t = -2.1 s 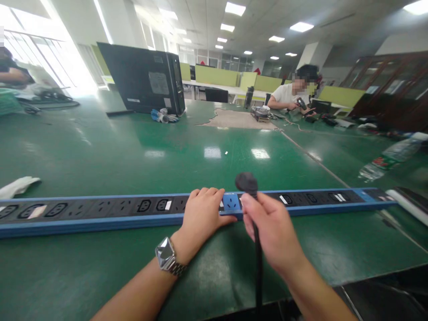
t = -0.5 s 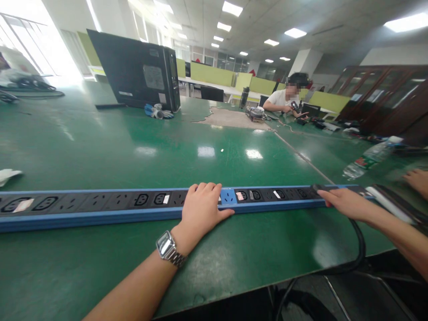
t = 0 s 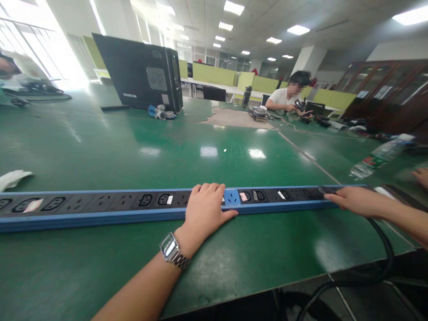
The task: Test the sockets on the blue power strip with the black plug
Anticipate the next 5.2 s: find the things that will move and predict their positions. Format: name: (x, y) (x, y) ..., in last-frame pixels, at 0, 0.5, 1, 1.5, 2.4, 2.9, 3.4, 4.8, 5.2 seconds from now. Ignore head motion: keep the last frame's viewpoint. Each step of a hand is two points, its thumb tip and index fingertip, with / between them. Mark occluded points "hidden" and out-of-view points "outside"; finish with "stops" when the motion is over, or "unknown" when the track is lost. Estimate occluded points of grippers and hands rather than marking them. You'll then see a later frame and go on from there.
black plug with cable: (325, 192) (265, 194) (173, 198) (183, 195) (174, 190) (233, 194) (284, 168) (276, 193) (276, 193)
left hand: (235, 211)/(225, 189) (243, 209)/(242, 177) (181, 199)/(178, 177) (191, 201)/(193, 188) (182, 195)/(185, 182) (235, 202)/(238, 188) (231, 213)/(224, 187) stops
right hand: (322, 183)/(335, 200) (273, 197)/(282, 215) (270, 212)/(270, 225) (267, 214)/(270, 228) (264, 214)/(269, 227) (265, 211)/(269, 226) (281, 183)/(280, 201) (280, 198)/(283, 211) (280, 197)/(281, 209)

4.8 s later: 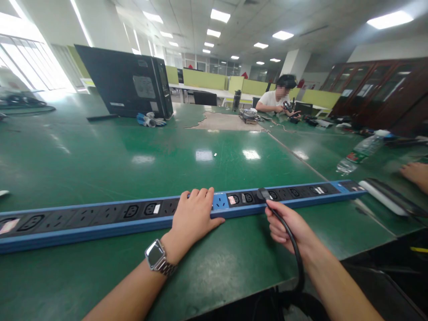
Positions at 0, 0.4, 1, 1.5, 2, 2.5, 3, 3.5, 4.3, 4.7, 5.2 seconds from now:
black plug with cable: (263, 194) (264, 193) (315, 183) (313, 189) (311, 189) (267, 189) (267, 192) (267, 192) (270, 184) (151, 191) (160, 208)
left hand: (222, 217)/(215, 191) (222, 217)/(215, 191) (222, 216)/(215, 190) (222, 216)/(214, 189) (222, 217)/(214, 189) (225, 216)/(219, 188) (225, 215)/(220, 188) (224, 215)/(220, 189) (226, 215)/(221, 186) (169, 195)/(170, 180) (174, 209)/(173, 197)
right hand: (268, 199)/(270, 211) (268, 198)/(269, 210) (325, 181)/(330, 196) (321, 188)/(330, 201) (316, 190)/(324, 204) (270, 186)/(273, 199) (271, 192)/(276, 207) (269, 193)/(275, 208) (271, 187)/(274, 204) (237, 206)/(235, 216) (259, 218)/(263, 231)

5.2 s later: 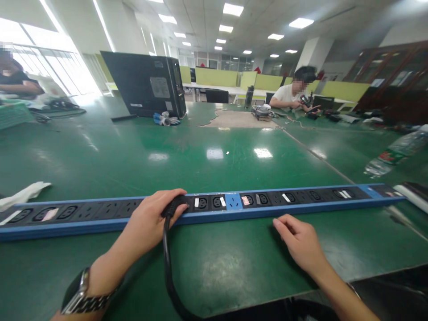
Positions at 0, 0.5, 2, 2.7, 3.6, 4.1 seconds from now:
black plug with cable: (175, 204) (181, 202) (283, 193) (281, 197) (333, 191) (333, 188)
left hand: (188, 206)/(188, 194) (188, 209)/(193, 198) (235, 218)/(227, 188) stops
right hand: (275, 222)/(278, 235) (288, 192)/(287, 186) (289, 196)/(298, 215) (284, 200)/(290, 219) (344, 188)/(345, 203) (341, 188)/(346, 202)

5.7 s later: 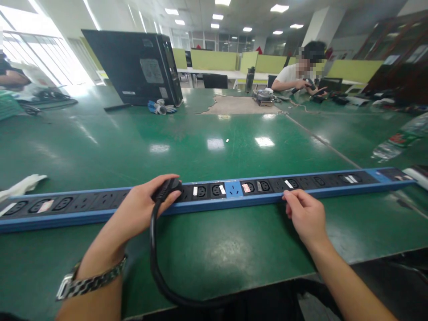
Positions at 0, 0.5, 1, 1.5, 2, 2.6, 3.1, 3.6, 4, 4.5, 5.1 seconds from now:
black plug with cable: (169, 187) (180, 193) (229, 186) (246, 178) (283, 181) (342, 173) (342, 177) (339, 178) (229, 209) (177, 190) (181, 192)
left hand: (183, 189)/(181, 178) (187, 193)/(185, 180) (238, 190)/(236, 180) (232, 198)/(229, 171) (240, 204)/(231, 178) (239, 203)/(229, 177) (239, 203)/(229, 176) (240, 202)/(231, 174) (230, 197)/(230, 175) (191, 191)/(187, 184) (191, 197)/(188, 184)
right hand: (285, 192)/(284, 202) (284, 192)/(283, 204) (283, 192)/(284, 205) (242, 178)/(246, 199) (286, 183)/(293, 196) (348, 169)/(358, 185) (349, 173)/(364, 192) (351, 170)/(368, 187) (248, 213)/(258, 237) (272, 213)/(279, 230) (271, 213)/(279, 229)

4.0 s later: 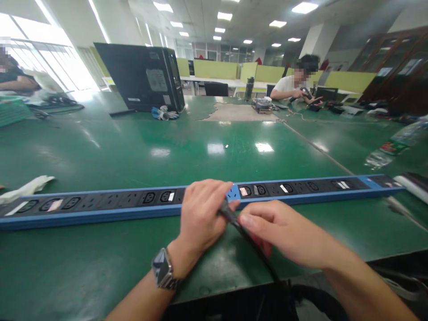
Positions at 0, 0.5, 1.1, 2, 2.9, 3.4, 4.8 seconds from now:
black plug with cable: (225, 209) (177, 192) (181, 194) (233, 189) (280, 185) (278, 186) (333, 181)
left hand: (226, 198)/(227, 178) (190, 192)/(186, 186) (190, 198)/(187, 186) (233, 202)/(228, 178) (229, 208)/(220, 179) stops
right hand: (242, 211)/(251, 235) (267, 214)/(273, 231) (266, 214)/(273, 230) (239, 189)/(237, 211) (286, 184)/(293, 203) (281, 187)/(284, 204) (336, 181)/(350, 198)

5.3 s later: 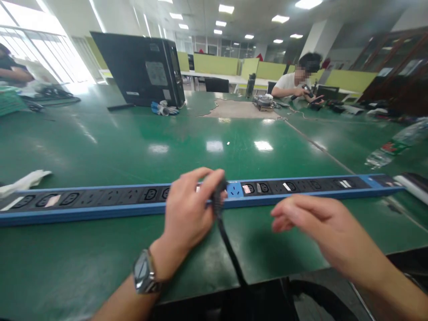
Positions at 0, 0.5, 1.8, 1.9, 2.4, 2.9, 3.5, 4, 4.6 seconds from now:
black plug with cable: (219, 189) (179, 191) (235, 188) (235, 181) (282, 182) (284, 182) (284, 177) (334, 177) (340, 170)
left hand: (221, 192)/(224, 172) (183, 195)/(191, 184) (229, 190)/(242, 182) (232, 187)/(243, 175) (250, 202)/(252, 178) (245, 200)/(247, 185) (244, 201)/(247, 185) (244, 202)/(245, 184) (245, 202)/(246, 181)
right hand: (271, 214)/(271, 225) (289, 209)/(290, 224) (286, 208)/(287, 224) (287, 207)/(286, 222) (284, 183)/(279, 199) (289, 178)/(285, 191) (297, 169)/(298, 187) (341, 174)/(344, 186) (346, 168)/(349, 182)

